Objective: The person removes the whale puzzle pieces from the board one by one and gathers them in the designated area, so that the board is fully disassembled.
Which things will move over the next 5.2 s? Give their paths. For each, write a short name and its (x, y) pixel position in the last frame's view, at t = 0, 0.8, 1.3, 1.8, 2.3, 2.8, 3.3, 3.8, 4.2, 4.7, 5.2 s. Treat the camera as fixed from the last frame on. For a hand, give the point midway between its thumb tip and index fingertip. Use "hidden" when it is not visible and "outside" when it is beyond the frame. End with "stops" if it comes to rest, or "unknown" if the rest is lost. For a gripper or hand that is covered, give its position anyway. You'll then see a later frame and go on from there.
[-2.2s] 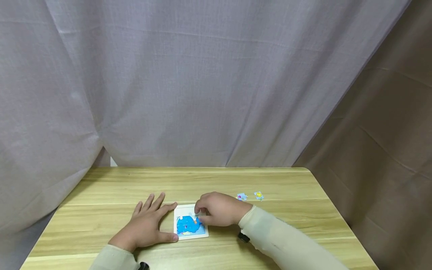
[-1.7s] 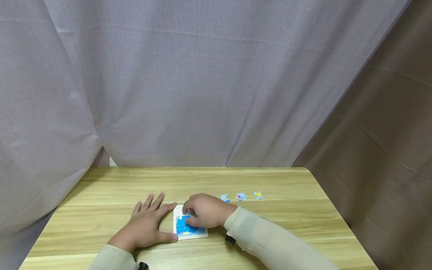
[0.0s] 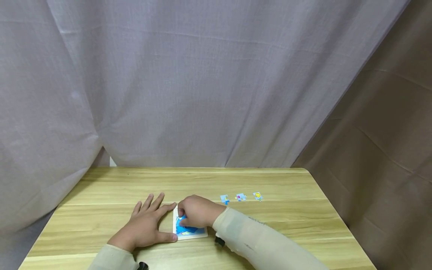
blue puzzle piece with whale head: (180, 222) (180, 222) (180, 223) (183, 223) (190, 215) (208, 207) (221, 207) (229, 213) (229, 218) stops
right hand: (189, 221) (189, 221) (191, 222) (192, 221) (199, 212) (217, 202) (232, 204) (239, 209) (239, 214) stops

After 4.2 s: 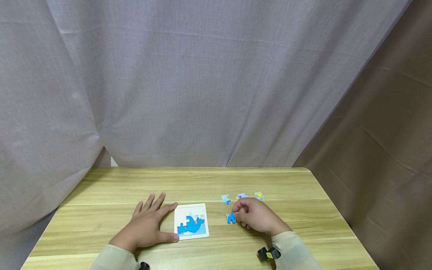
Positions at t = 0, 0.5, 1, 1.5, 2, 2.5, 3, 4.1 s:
right hand: (240, 214) (240, 216) (240, 217) (240, 216) (237, 212) (224, 211) (206, 214) (199, 221)

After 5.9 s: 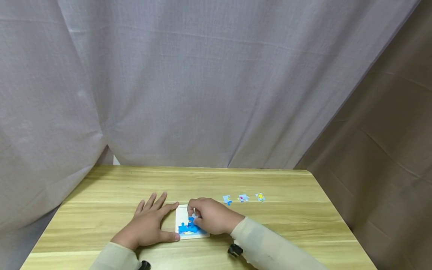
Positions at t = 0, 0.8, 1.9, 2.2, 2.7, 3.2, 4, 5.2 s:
blue puzzle piece with whale back: (192, 221) (197, 222) (244, 201) (252, 205) (249, 217) (247, 219) (248, 220) hidden
right hand: (200, 217) (204, 221) (252, 197) (259, 199) (256, 211) (255, 214) (256, 214) (235, 210)

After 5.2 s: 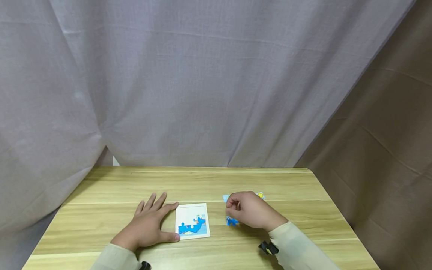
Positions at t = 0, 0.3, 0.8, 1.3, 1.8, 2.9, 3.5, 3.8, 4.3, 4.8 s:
right hand: (235, 210) (225, 211) (211, 215) (206, 220) (207, 219) (207, 218) (207, 220) (208, 221) stops

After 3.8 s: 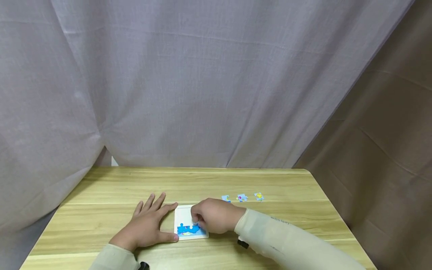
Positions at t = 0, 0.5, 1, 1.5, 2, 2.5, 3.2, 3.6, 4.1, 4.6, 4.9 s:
puzzle piece with whale tail: (197, 222) (197, 225) (197, 223) (198, 223) (211, 209) (232, 198) (262, 208) (264, 217) stops
right hand: (207, 222) (207, 224) (206, 224) (206, 225) (217, 211) (241, 196) (268, 205) (270, 215) (271, 216) (268, 209) (254, 206)

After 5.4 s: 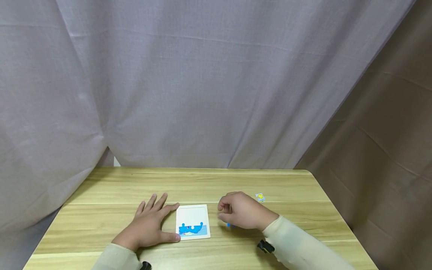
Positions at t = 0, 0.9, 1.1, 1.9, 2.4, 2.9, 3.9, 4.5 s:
blue corner puzzle piece with whale chin: (184, 231) (184, 231) (184, 230) (183, 230) (184, 229) (184, 229) (190, 233) (214, 215)
right hand: (227, 214) (192, 230) (190, 228) (192, 228) (193, 227) (194, 224) (202, 230) (224, 211)

